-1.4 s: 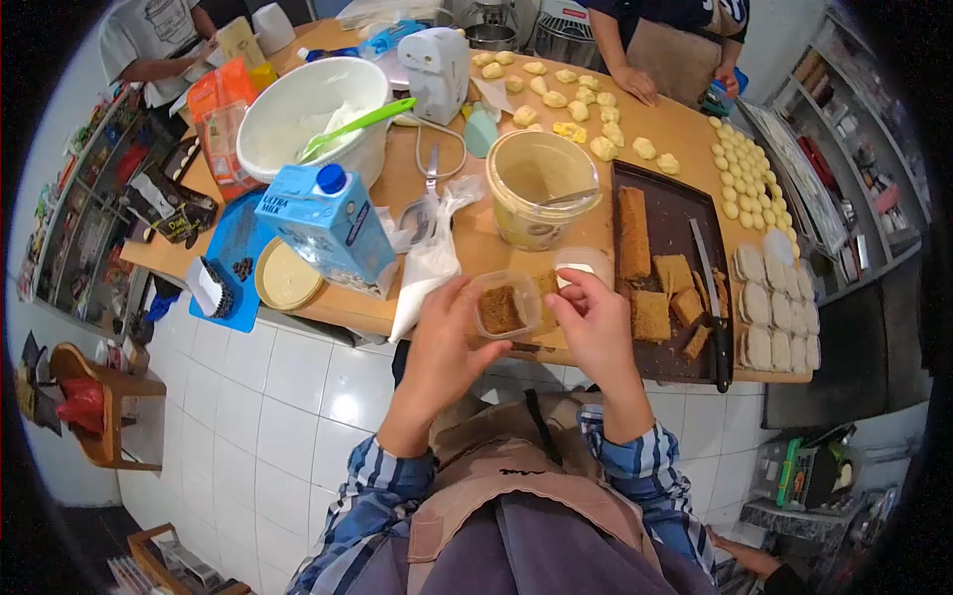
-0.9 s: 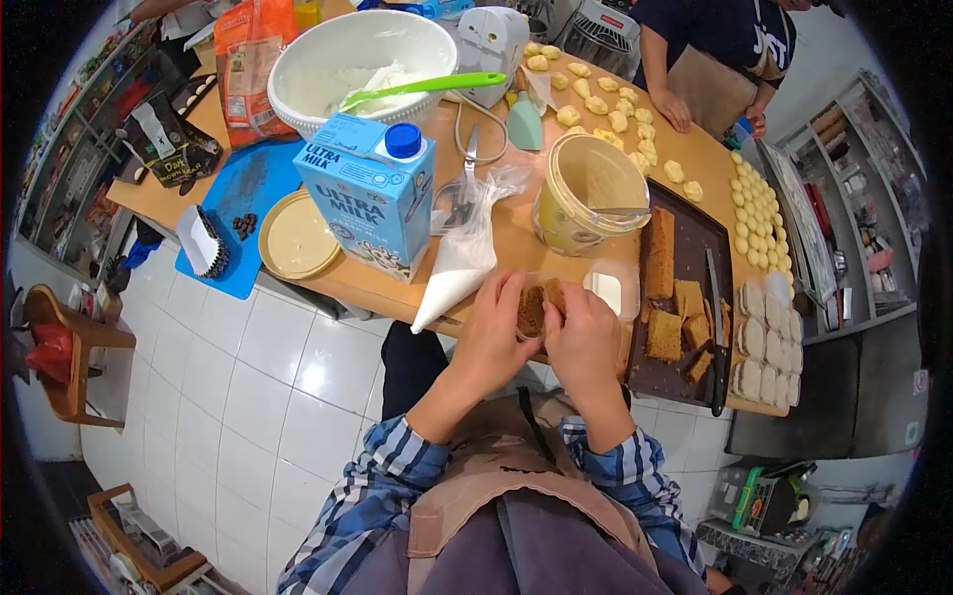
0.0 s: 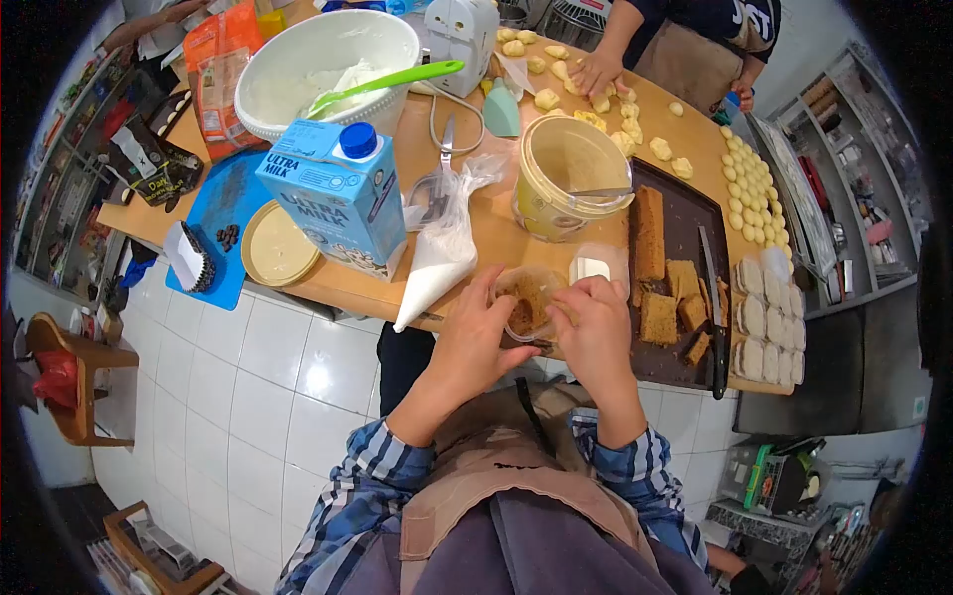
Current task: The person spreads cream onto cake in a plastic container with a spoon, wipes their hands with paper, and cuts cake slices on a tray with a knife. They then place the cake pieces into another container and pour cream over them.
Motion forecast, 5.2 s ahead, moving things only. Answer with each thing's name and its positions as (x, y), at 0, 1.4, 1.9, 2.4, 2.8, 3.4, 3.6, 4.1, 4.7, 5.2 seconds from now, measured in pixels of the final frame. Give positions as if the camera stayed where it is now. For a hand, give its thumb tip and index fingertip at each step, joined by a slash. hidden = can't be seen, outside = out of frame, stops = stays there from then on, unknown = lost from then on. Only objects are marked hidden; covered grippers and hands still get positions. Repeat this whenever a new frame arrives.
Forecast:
clear plastic container with cake: (527, 303) (523, 303) (524, 302) (533, 305) (532, 306) (531, 308) (539, 311) (549, 317) (546, 352) (559, 364)
narrow piece of brown cake: (541, 302) hidden hidden hidden hidden hidden hidden (563, 306) (547, 333) (558, 341)
left hand: (531, 353)/(514, 304) (523, 342)/(506, 318) (524, 344)/(508, 314) (532, 351)/(534, 323) (521, 349)/(528, 332) (523, 348)/(519, 340) (524, 347)/(535, 312) (556, 366)/(511, 275) (505, 317)/(556, 320) (521, 327)/(563, 327)
right hand: (554, 310)/(558, 299) (546, 306)/(535, 283) (548, 306)/(534, 285) (555, 316)/(558, 291) (560, 308)/(555, 300) (565, 314)/(557, 303) (580, 305)/(581, 295) (583, 309)/(590, 291) (589, 373)/(588, 347) (589, 386)/(590, 356)

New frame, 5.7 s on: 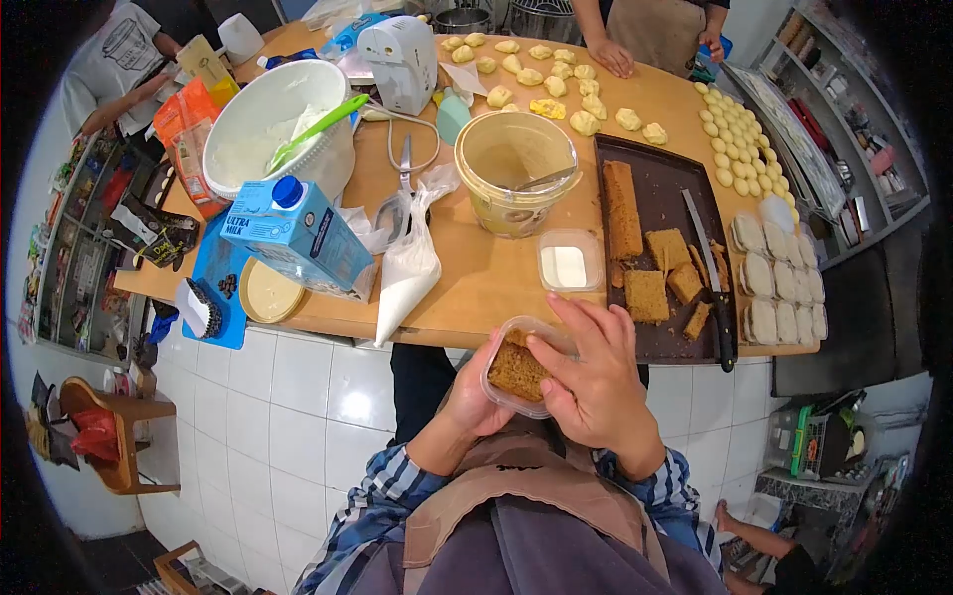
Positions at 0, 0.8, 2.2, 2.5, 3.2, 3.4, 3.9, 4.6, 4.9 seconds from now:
clear plastic container with cake: (527, 366) (530, 373) (532, 375) (530, 376) (526, 374) (527, 376) (528, 375) (535, 384) (535, 385)
narrow piece of brown cake: (520, 339) hidden (530, 349) (532, 353) (530, 351) (532, 351) (528, 346) (534, 349) (537, 351)
left hand: (487, 330)/(537, 328) (494, 332)/(545, 334) (490, 334)/(548, 336) (492, 339)/(540, 338) (485, 334)/(539, 335) (486, 333)/(540, 334) (489, 333)/(541, 332) (503, 336)/(555, 343) (501, 334)/(556, 342)
right hand: (547, 388)/(541, 348) (538, 388)/(530, 349) (557, 400)/(550, 364) (557, 406)/(554, 373) (559, 400)/(564, 376) (555, 397)/(562, 370) (547, 395)/(546, 356) stops

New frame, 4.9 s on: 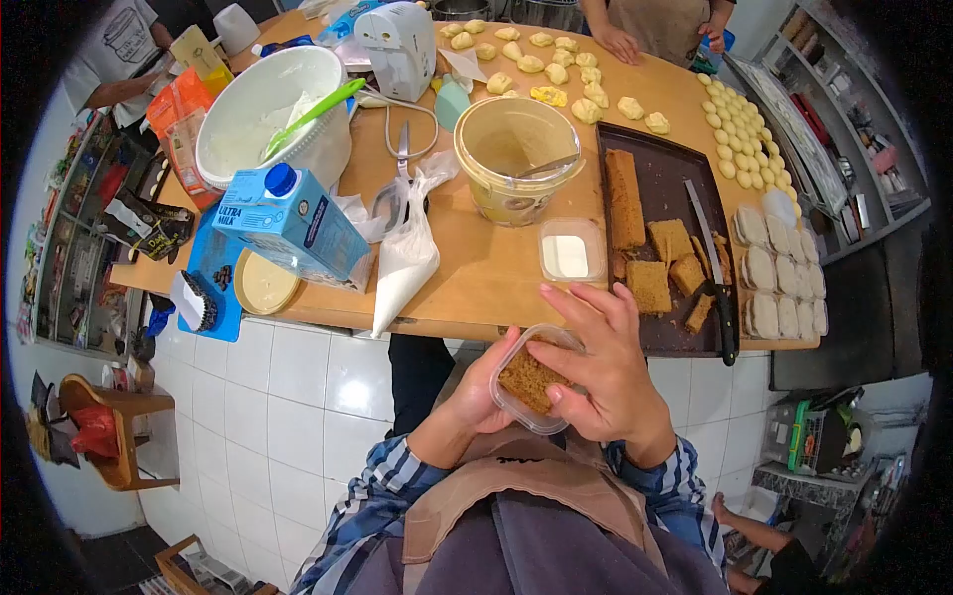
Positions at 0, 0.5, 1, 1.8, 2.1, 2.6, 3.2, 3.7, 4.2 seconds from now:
clear plastic container with cake: (536, 378) (536, 374) (534, 370) (529, 370) (530, 369) (508, 347) (514, 342) (535, 352) (546, 362)
clear plastic container of milk: (572, 250) (572, 250) (572, 250) (572, 250) (572, 250) (572, 251) (583, 250) (589, 282) (569, 299)
narrow piece of brown cake: (538, 343) (543, 346) (544, 345) (539, 343) (529, 337) (514, 329) (519, 328) (543, 336) hidden
left hand: (501, 325)/(558, 334) (497, 322)/(558, 330) (493, 317)/(556, 326) (485, 318)/(546, 325) (487, 317)/(545, 326) (459, 310)/(521, 310) (473, 310)/(525, 312) (505, 313)/(555, 311) (513, 310)/(567, 311)
right hand: (552, 392)/(542, 352) (570, 399)/(562, 363) (575, 399)/(574, 373) (562, 431)/(553, 402) (551, 435)/(542, 404) (604, 257)/(610, 254) (616, 255)/(610, 250) (634, 292)/(628, 275) (616, 311)/(621, 291)

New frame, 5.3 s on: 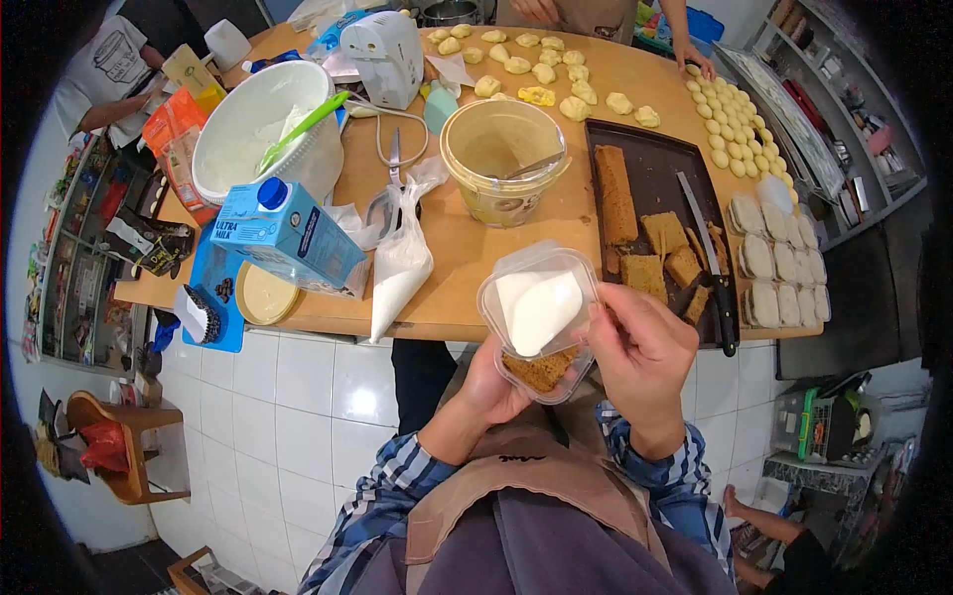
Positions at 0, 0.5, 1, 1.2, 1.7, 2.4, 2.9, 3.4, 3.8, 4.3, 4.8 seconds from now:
clear plastic container with cake: (542, 363) (543, 366) (543, 367) (544, 367) (543, 368) (532, 369) (512, 358) (508, 361) (513, 363) (530, 372) (517, 366)
clear plastic container of milk: (539, 300) (537, 302) (537, 303) (538, 303) (550, 291) (569, 285) (576, 294) (549, 321) (534, 326) (532, 322) (555, 317)
narrow piece of brown cake: hidden hidden hidden hidden (564, 355) (552, 354) (519, 332) hidden hidden hidden hidden
left hand: (505, 313)/(557, 305) (510, 315)/(559, 305) (510, 316)/(557, 304) (510, 316)/(557, 301) (506, 316)/(561, 317) (491, 316)/(551, 319) (476, 315)/(528, 305) (474, 313)/(532, 301) (485, 318)/(540, 303) (495, 320)/(546, 304) (486, 313)/(543, 304)
right hand: (591, 314)/(597, 291) (592, 315)/(598, 289) (590, 318)/(597, 294) (591, 317)/(599, 293) (603, 304)/(611, 280) (617, 298)/(625, 275) (622, 309)/(630, 286) (606, 331)/(611, 310) (589, 338)/(597, 315) (587, 336)/(595, 313) (607, 331)/(617, 305)

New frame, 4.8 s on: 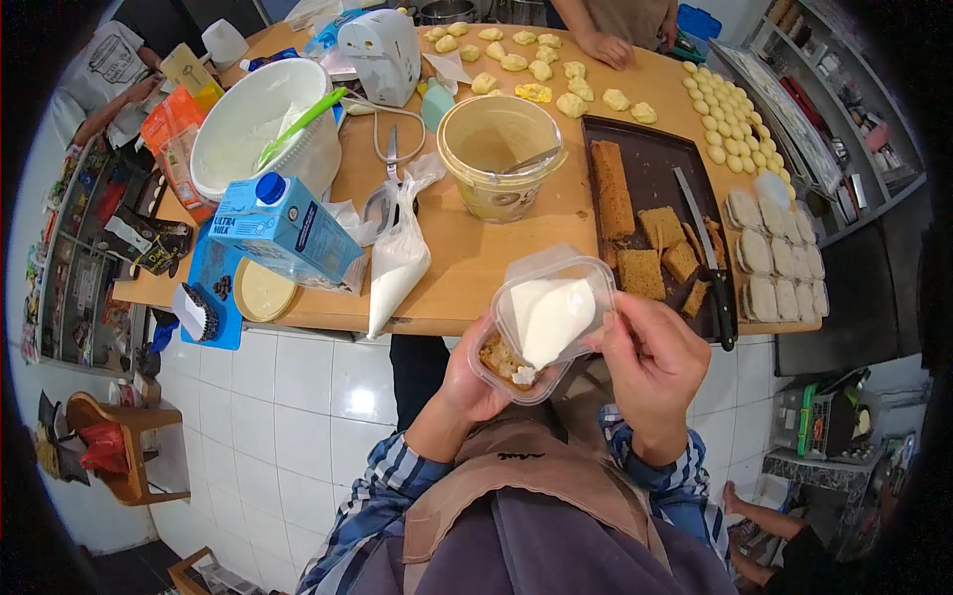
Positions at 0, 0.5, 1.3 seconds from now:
clear plastic container of milk: (552, 308) (553, 302) (571, 300)

